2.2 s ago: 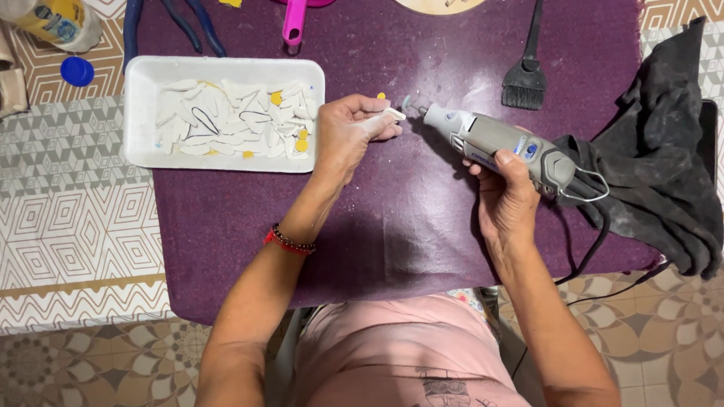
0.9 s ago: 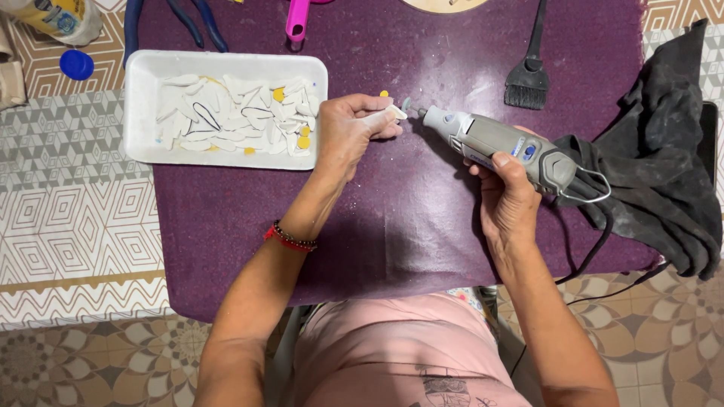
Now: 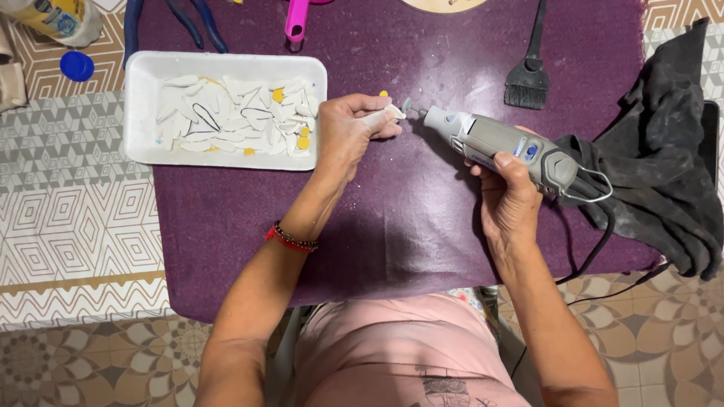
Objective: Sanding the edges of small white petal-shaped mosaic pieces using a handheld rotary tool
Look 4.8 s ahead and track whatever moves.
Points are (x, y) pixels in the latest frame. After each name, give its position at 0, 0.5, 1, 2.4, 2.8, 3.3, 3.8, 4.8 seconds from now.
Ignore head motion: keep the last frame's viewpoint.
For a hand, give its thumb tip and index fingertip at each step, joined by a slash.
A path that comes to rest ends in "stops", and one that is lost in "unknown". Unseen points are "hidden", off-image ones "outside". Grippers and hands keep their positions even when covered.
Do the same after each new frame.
right hand: (500, 147)/(494, 147) (502, 145)/(500, 143) (506, 143)/(503, 145) (503, 144)/(505, 143) (501, 146)/(501, 146) (498, 144)/(495, 147) (502, 148)/(501, 146) (519, 145)/(512, 145)

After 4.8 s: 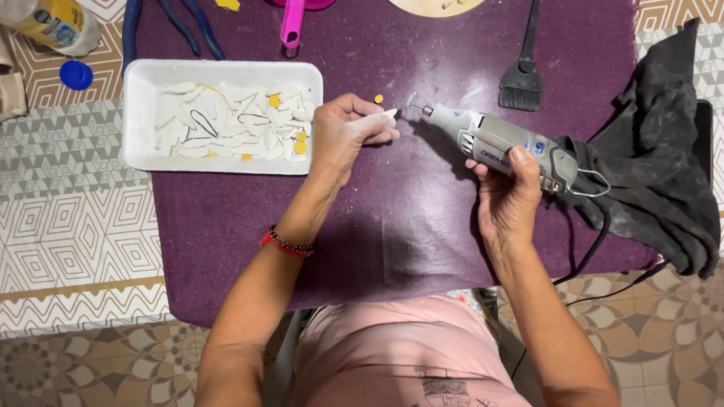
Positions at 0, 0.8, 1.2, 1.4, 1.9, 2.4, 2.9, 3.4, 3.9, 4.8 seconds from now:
left hand: (390, 122)/(385, 112) (394, 119)/(388, 113) (395, 119)/(389, 112) (394, 119)/(389, 112) (394, 121)/(389, 112) (394, 120)/(388, 112) (396, 120)/(389, 112) (391, 118)/(392, 105) (377, 130)/(384, 83) (394, 114)/(400, 100)
right hand: (514, 147)/(508, 147) (499, 146)/(495, 148) (498, 146)/(494, 148) (497, 147)/(492, 150) (497, 147)/(492, 150) (494, 147)/(491, 151) (494, 144)/(490, 150) (520, 139)/(518, 141) stops

